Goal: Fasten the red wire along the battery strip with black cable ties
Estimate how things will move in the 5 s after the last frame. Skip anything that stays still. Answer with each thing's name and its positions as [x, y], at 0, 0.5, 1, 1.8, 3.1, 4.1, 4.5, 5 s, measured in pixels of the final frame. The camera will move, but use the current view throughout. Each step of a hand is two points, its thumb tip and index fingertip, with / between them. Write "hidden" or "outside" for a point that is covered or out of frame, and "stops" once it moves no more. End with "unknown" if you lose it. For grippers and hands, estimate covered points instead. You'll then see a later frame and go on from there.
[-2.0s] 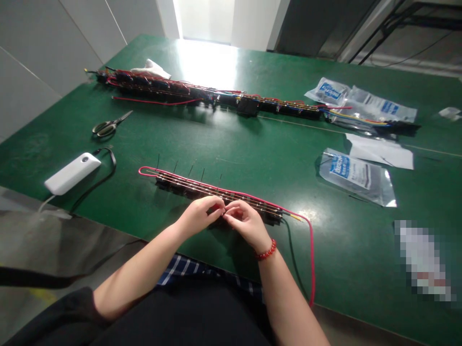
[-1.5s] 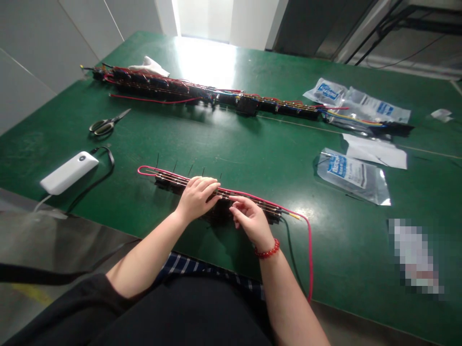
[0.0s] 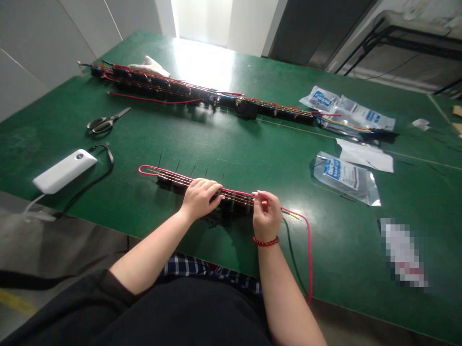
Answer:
black cable tie: [253, 196] [236, 199] [237, 189] [237, 189] [236, 194] stops
left hand: [222, 195]/[222, 188] [221, 195]/[223, 188] [221, 195]/[222, 188] [234, 184]/[240, 182] [234, 189]/[234, 191] stops
right hand: [255, 196]/[257, 192] [238, 203]/[234, 201] [234, 202]/[231, 202] [237, 202]/[232, 201] [238, 200]/[234, 198] stops

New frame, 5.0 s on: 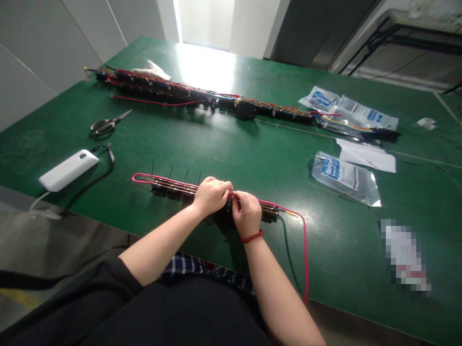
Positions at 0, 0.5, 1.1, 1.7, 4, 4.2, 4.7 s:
left hand: [229, 189]/[230, 191] [229, 189]/[230, 191] [229, 190]/[231, 192] [229, 190]/[230, 193] [221, 295]/[245, 288] [234, 189]/[238, 192] [229, 194]/[233, 193]

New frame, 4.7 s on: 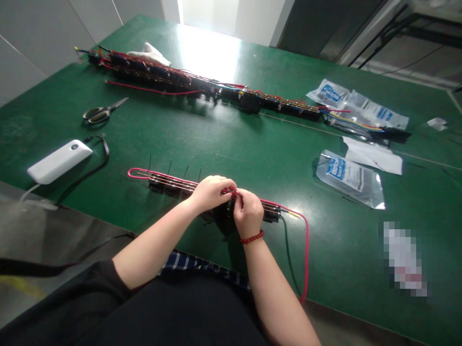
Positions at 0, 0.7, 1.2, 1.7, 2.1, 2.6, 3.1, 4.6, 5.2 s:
left hand: [230, 192]/[235, 191] [229, 192]/[233, 191] [230, 193]/[234, 192] [229, 192]/[233, 192] [229, 192]/[233, 192] [230, 189]/[233, 188] stops

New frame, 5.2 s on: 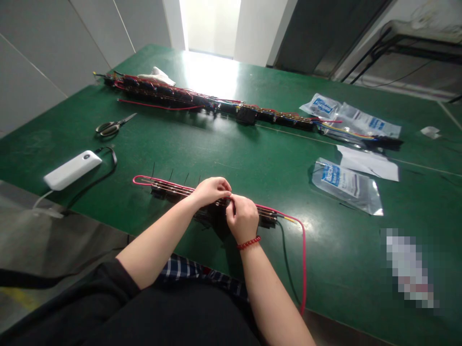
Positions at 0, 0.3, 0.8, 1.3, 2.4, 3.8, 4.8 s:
black cable tie: [230, 195] [231, 195] [229, 194] [229, 193] [229, 194] [229, 192] [219, 179]
left hand: [231, 193]/[230, 192] [232, 191]/[233, 191] [231, 189]/[230, 191] [230, 187]/[230, 189] [230, 191]/[230, 191] [231, 192]/[230, 189] [227, 204]/[228, 195]
right hand: [232, 202]/[229, 196] [232, 203]/[230, 196] [232, 204]/[229, 196] [232, 203]/[229, 197] [232, 203]/[228, 197] [236, 206]/[238, 198] [236, 209]/[240, 198]

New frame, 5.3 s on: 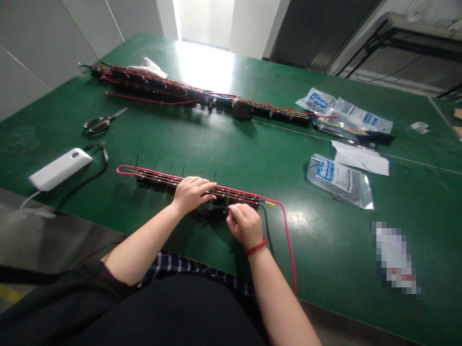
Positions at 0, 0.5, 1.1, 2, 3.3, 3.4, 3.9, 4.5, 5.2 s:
left hand: [215, 196]/[215, 185] [216, 196]/[216, 185] [216, 196]/[216, 185] [216, 197]/[216, 185] [212, 194]/[212, 187] [214, 195]/[213, 190] [227, 199]/[226, 202] [229, 213]/[229, 213] [228, 211]/[231, 212]
right hand: [232, 212]/[228, 209] [227, 214]/[226, 210] [218, 214]/[219, 212] [226, 213]/[225, 215] [235, 209]/[231, 208] [236, 209]/[232, 209] [230, 212]/[227, 212] [234, 211]/[234, 197] [237, 208]/[235, 208]

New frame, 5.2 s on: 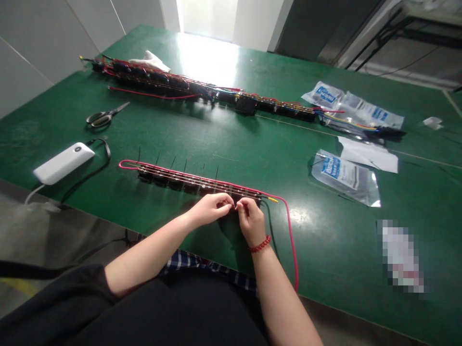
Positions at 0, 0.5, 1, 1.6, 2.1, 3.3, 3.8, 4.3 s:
black cable tie: [235, 206] [237, 204] [237, 202] [247, 198] [241, 196] stops
left hand: [231, 206]/[233, 208] [229, 204]/[230, 205] [229, 204]/[230, 206] [210, 185]/[210, 177] [213, 189]/[211, 179] stops
right hand: [240, 204]/[237, 203] [244, 202]/[242, 203] [244, 202]/[243, 200] [249, 199]/[250, 195] [244, 194]/[243, 196] [240, 196]/[241, 202] stops

